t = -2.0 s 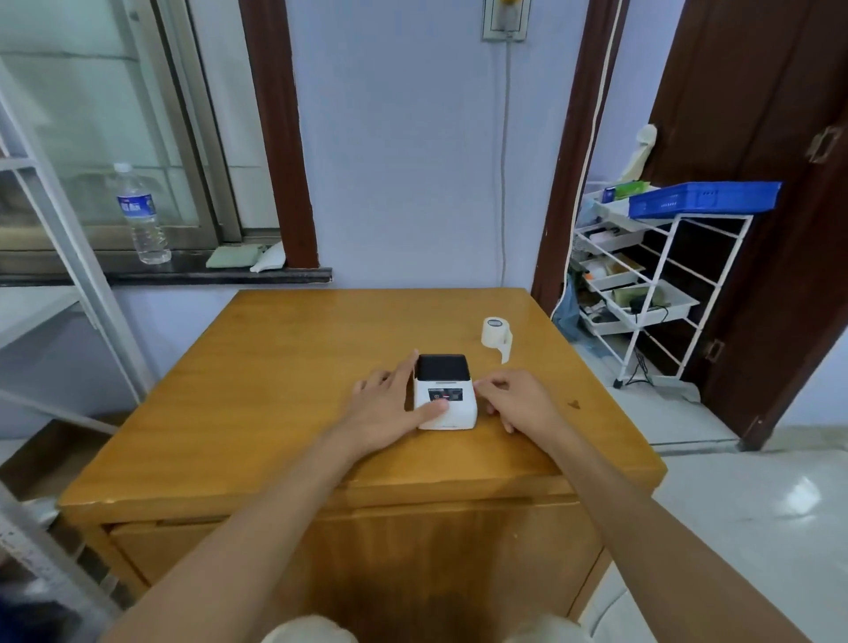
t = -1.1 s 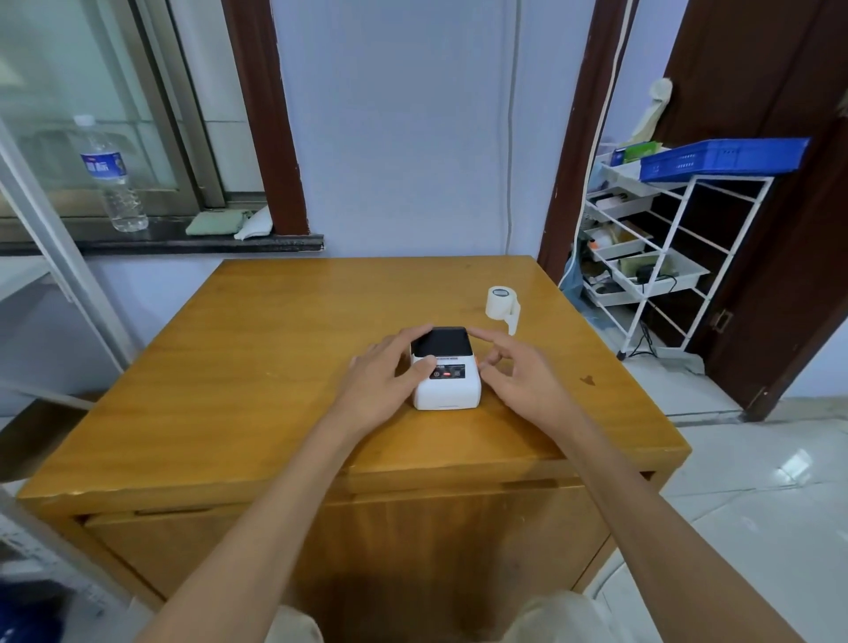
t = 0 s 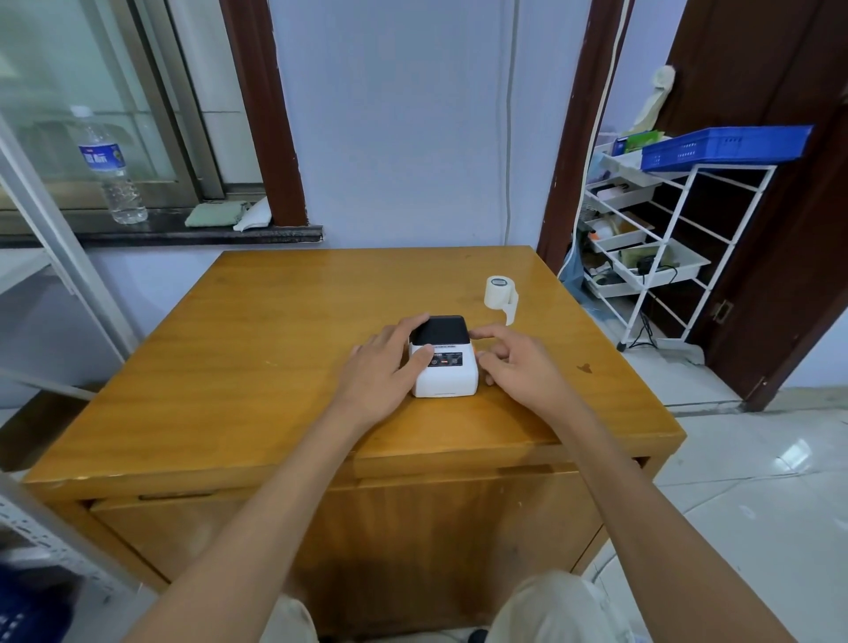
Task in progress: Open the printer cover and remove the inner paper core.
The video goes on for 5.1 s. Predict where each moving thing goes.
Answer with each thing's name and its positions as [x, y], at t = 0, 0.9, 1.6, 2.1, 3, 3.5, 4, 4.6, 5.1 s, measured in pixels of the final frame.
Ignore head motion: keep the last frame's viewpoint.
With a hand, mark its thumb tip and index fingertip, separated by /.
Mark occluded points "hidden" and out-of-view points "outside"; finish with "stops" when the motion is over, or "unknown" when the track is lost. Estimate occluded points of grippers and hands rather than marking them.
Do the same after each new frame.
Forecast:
left hand: [427, 344]/[426, 316] [427, 348]/[412, 316] [427, 349]/[411, 318] [426, 350]/[412, 315] [434, 357]/[411, 319] [437, 359]/[409, 320] [439, 362]/[400, 305] [437, 361]/[424, 336] [435, 361]/[432, 344]
right hand: [481, 351]/[470, 333] [482, 347]/[469, 335] [481, 352]/[467, 341] [479, 356]/[468, 341] [466, 340]/[472, 334] [467, 326]/[470, 335] [460, 272]/[468, 359] [480, 311]/[495, 336] [447, 344]/[446, 343]

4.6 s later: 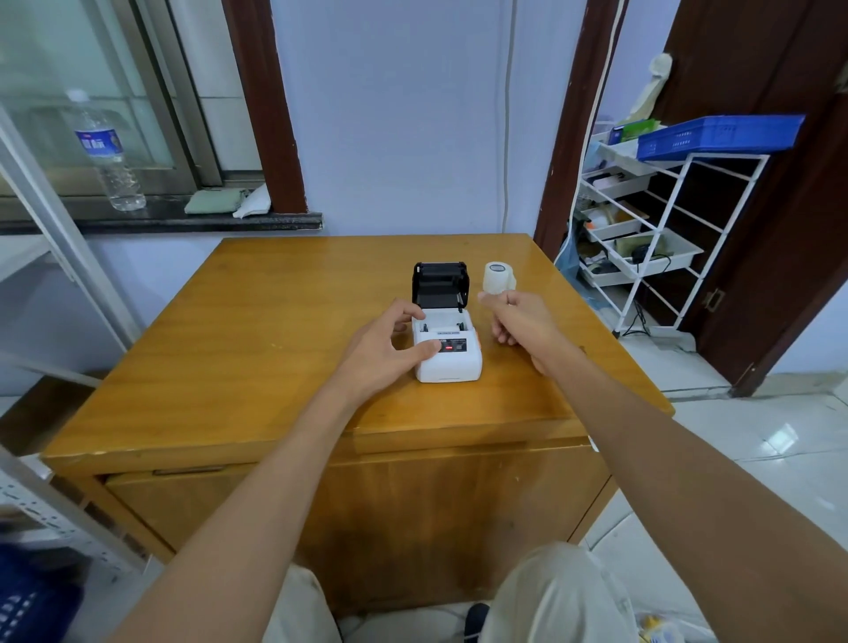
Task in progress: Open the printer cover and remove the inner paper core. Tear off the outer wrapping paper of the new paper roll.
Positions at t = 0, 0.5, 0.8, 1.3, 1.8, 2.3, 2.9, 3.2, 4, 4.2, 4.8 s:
white label printer with black cover: [445, 331] [443, 336] [445, 336] [446, 339] [448, 334] [449, 332] [443, 320] [445, 318] [428, 326] stops
large white paper roll: [498, 278] [498, 278] [498, 278] [498, 278] [498, 278] [498, 278] [502, 273] [502, 267] [428, 302] [408, 302] [376, 305]
small white paper core: [444, 322] [438, 322] [439, 322] [446, 312] [524, 321] [517, 316] stops
left hand: [437, 343]/[425, 319] [436, 343]/[432, 327] [436, 342]/[433, 326] [440, 343]/[426, 308] [436, 339]/[437, 324] [438, 332]/[438, 322] [432, 325]/[425, 316] [431, 324]/[424, 317] [375, 289]/[382, 304] [399, 305]/[398, 308] [390, 308]/[360, 309]
right hand: [479, 295]/[493, 320] [447, 328]/[446, 327] [450, 329]/[446, 333] [451, 310]/[458, 305] [525, 327]/[535, 323] [527, 288]/[539, 266] [484, 279]/[512, 272] [486, 281]/[503, 279] [424, 324]/[417, 289] [404, 318]/[405, 292] [433, 314]/[432, 317]

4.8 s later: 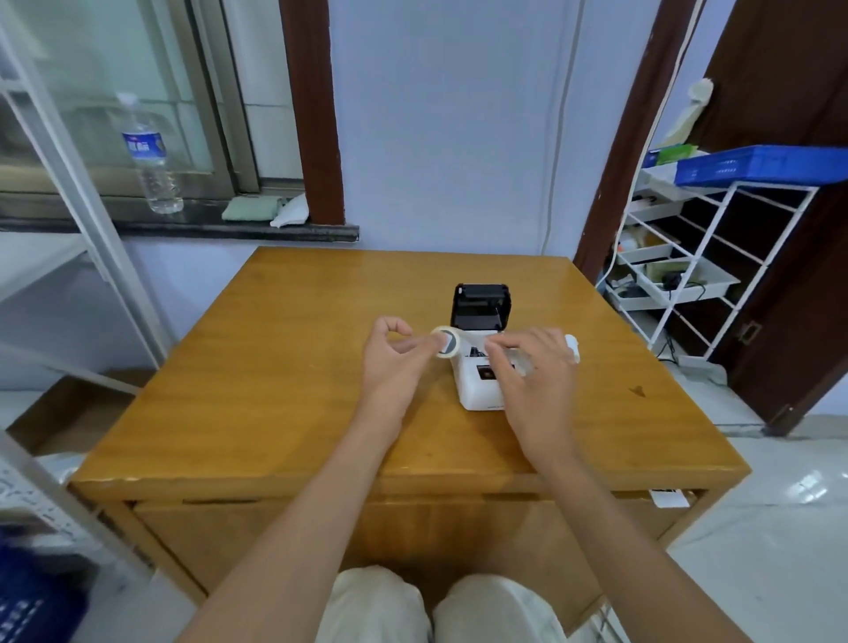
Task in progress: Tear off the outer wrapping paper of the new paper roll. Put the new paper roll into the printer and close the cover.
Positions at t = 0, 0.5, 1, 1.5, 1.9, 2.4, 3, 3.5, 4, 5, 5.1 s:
white label printer with black cover: [480, 355] [480, 355] [480, 355] [480, 355] [480, 355] [480, 355] [480, 355] [480, 355] [480, 355] [495, 363] [494, 362]
large white paper roll: [447, 342] [445, 335] [465, 349] [473, 354] [471, 366] [482, 373] [483, 365] [470, 366] [492, 351] [505, 335] [503, 340]
left hand: [443, 337]/[411, 336] [433, 322]/[404, 334] [454, 336]/[421, 355] [459, 340]/[426, 360] [464, 342]/[454, 341] [481, 354]/[473, 341] [474, 341]/[481, 338] [453, 332]/[453, 334] [459, 331]/[469, 333] [480, 373]/[479, 353] [475, 370]/[472, 353]
right hand: [489, 346]/[488, 349] [465, 367]/[468, 370] [470, 362]/[463, 334] [453, 370]/[466, 335] [448, 377]/[456, 345] [452, 375]/[464, 354] [461, 371]/[471, 339] [434, 397]/[466, 320] [485, 365]/[491, 335] [502, 347]/[498, 335] [501, 352]/[497, 337]

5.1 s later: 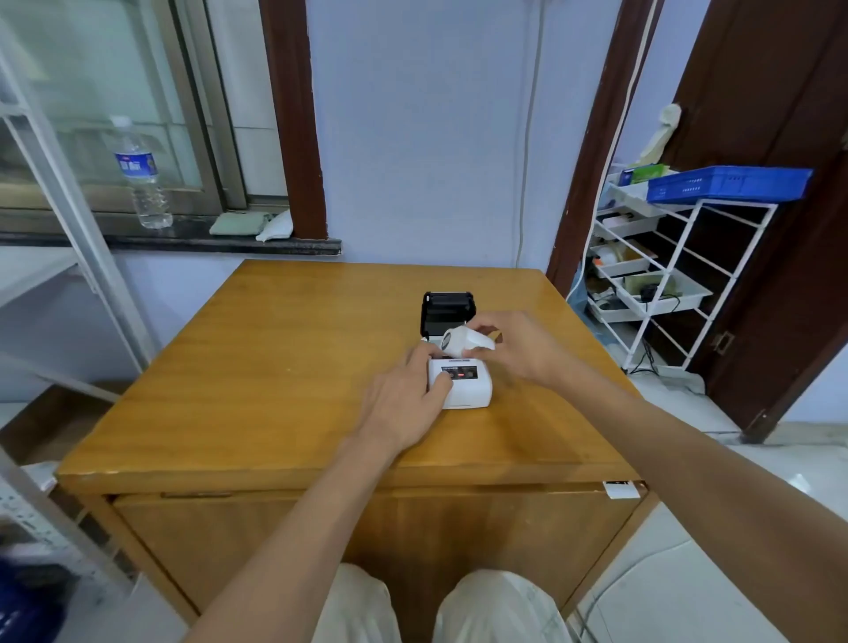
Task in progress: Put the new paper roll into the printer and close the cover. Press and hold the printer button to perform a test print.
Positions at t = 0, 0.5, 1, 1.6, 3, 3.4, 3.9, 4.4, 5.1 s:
left hand: [439, 371]/[438, 356] [440, 369]/[423, 330] [442, 369]/[429, 336] [443, 360]/[428, 339] [457, 373]/[420, 333] [463, 389]/[419, 327] [467, 390]/[425, 331] [443, 357]/[424, 327] [442, 367]/[426, 326]
right hand: [466, 354]/[463, 341] [453, 347]/[465, 343] [460, 343]/[446, 339] [482, 388]/[454, 370] [453, 344]/[451, 327] [454, 347]/[461, 342] [459, 342]/[469, 364] [485, 357]/[484, 333] [479, 364]/[483, 332]

